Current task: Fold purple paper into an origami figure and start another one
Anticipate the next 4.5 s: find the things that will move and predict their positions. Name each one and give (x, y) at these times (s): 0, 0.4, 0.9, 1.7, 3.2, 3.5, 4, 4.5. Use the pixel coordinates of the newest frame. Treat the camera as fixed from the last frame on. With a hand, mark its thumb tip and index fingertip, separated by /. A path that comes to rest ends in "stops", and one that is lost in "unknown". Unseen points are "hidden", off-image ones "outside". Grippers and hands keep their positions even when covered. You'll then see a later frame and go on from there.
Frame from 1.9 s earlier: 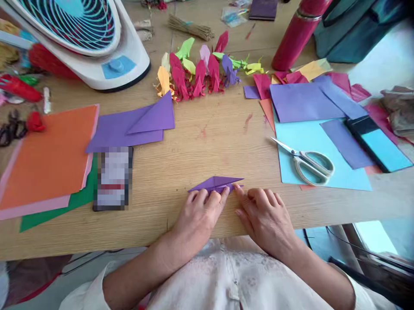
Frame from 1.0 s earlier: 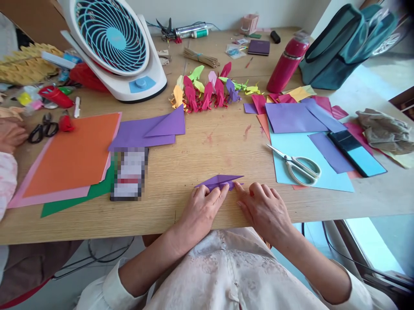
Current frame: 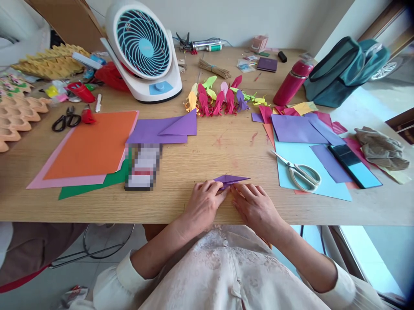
purple origami figure: (226, 180) (225, 181) (226, 181) (228, 179) (231, 153) stops
left hand: (220, 199)/(230, 189) (217, 200)/(226, 190) (212, 202)/(221, 190) (221, 183)/(224, 174) (240, 155)/(237, 156) stops
right hand: (236, 199)/(231, 193) (235, 200)/(229, 189) (234, 199)/(228, 189) (236, 199)/(228, 190) (236, 160)/(237, 163) stops

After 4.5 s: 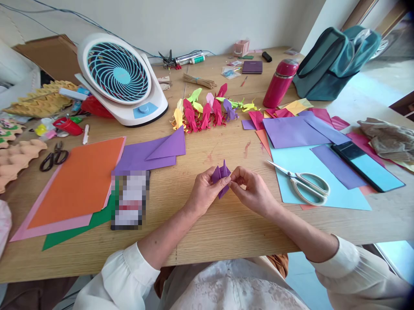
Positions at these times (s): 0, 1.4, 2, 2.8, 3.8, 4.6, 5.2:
purple origami figure: (222, 178) (218, 178) (211, 173) (217, 178) (225, 184) (231, 180) (244, 190)
left hand: (233, 177)/(228, 179) (226, 176)/(224, 173) (218, 168)/(215, 168) (223, 174)/(219, 174) (231, 186)/(225, 175) (217, 170)/(217, 171) (230, 197)/(244, 198)
right hand: (227, 181)/(230, 184) (221, 185)/(229, 190) (219, 195)/(226, 199) (226, 187)/(237, 192) (228, 182)/(234, 188) (234, 176)/(236, 180) (239, 183)/(239, 182)

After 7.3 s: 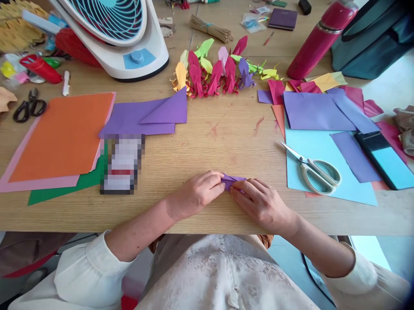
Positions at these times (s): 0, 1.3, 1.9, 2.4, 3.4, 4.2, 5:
left hand: (221, 189)/(224, 189) (217, 183)/(221, 185) (214, 182)/(217, 183) (214, 182)/(215, 184) (215, 177)/(213, 181) stops
right hand: (240, 196)/(233, 195) (237, 189)/(235, 194) (236, 187)/(234, 185) (237, 188)/(233, 190) (237, 186)/(236, 190) (236, 184)/(236, 185) (237, 183)/(223, 183)

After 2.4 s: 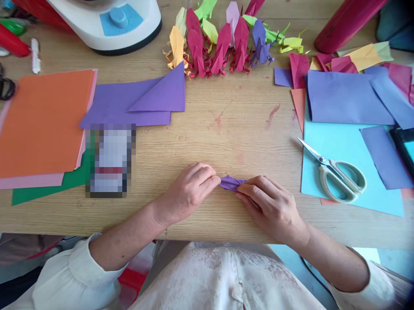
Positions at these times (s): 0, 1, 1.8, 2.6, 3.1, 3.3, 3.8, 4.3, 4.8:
left hand: (216, 185)/(218, 187) (217, 179)/(215, 183) (217, 181)/(214, 183) (216, 178)/(214, 183) (213, 177)/(211, 181) (212, 177)/(211, 181) (217, 180)/(211, 177) (222, 179)/(217, 159) (223, 179)/(217, 162)
right hand: (243, 193)/(239, 194) (243, 190)/(241, 195) (241, 187)/(242, 189) (244, 187)/(227, 187) (244, 189)/(226, 188) (243, 189)/(226, 188) (243, 190)/(227, 189) (243, 189)/(227, 188) (249, 197)/(233, 193)

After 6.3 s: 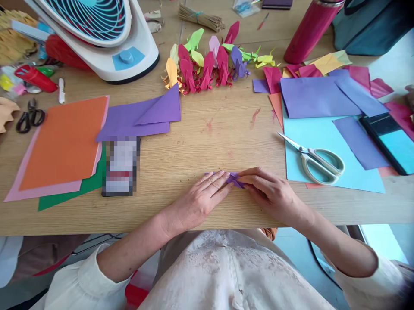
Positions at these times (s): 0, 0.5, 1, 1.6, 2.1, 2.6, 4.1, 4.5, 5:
purple origami figure: (233, 179) (234, 178) (236, 177) (237, 177) (237, 179) (238, 178) (227, 177) (228, 179) (225, 177)
left hand: (217, 197)/(235, 185) (222, 201)/(235, 184) (227, 207)/(236, 183) (230, 212)/(236, 182) (231, 214)/(237, 182) (230, 212)/(237, 182) (220, 203)/(228, 177) stops
right hand: (250, 186)/(237, 183) (252, 195)/(235, 185) (252, 193)/(236, 178) (253, 200)/(236, 184) (262, 200)/(249, 189) (251, 202)/(241, 192) (239, 195)/(230, 181) stops

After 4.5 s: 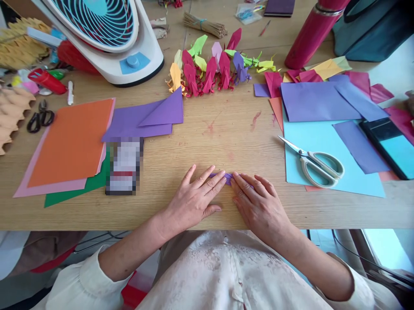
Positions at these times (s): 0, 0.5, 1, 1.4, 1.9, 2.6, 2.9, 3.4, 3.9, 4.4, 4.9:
purple origami figure: (228, 179) (225, 178) (226, 178) (225, 178) (224, 177) (227, 178) (231, 174) (222, 154) (218, 155) (224, 151) (219, 149)
left hand: (221, 205)/(228, 179) (218, 204)/(226, 180) (213, 203)/(220, 180) (208, 200)/(215, 178) (200, 196)/(209, 176) (225, 179)/(220, 177) (230, 174)/(226, 170) (226, 150)/(217, 153) (227, 152)/(218, 155) (228, 151)/(218, 156) (218, 148)/(208, 155)
right hand: (238, 196)/(229, 181) (238, 196)/(229, 182) (238, 196)/(230, 182) (238, 197)/(230, 183) (237, 196)/(231, 181) (239, 194)/(231, 182) (241, 177)/(237, 178) (222, 152)/(223, 157) (218, 158)/(222, 163) (219, 155)/(228, 161) (220, 154)/(223, 160)

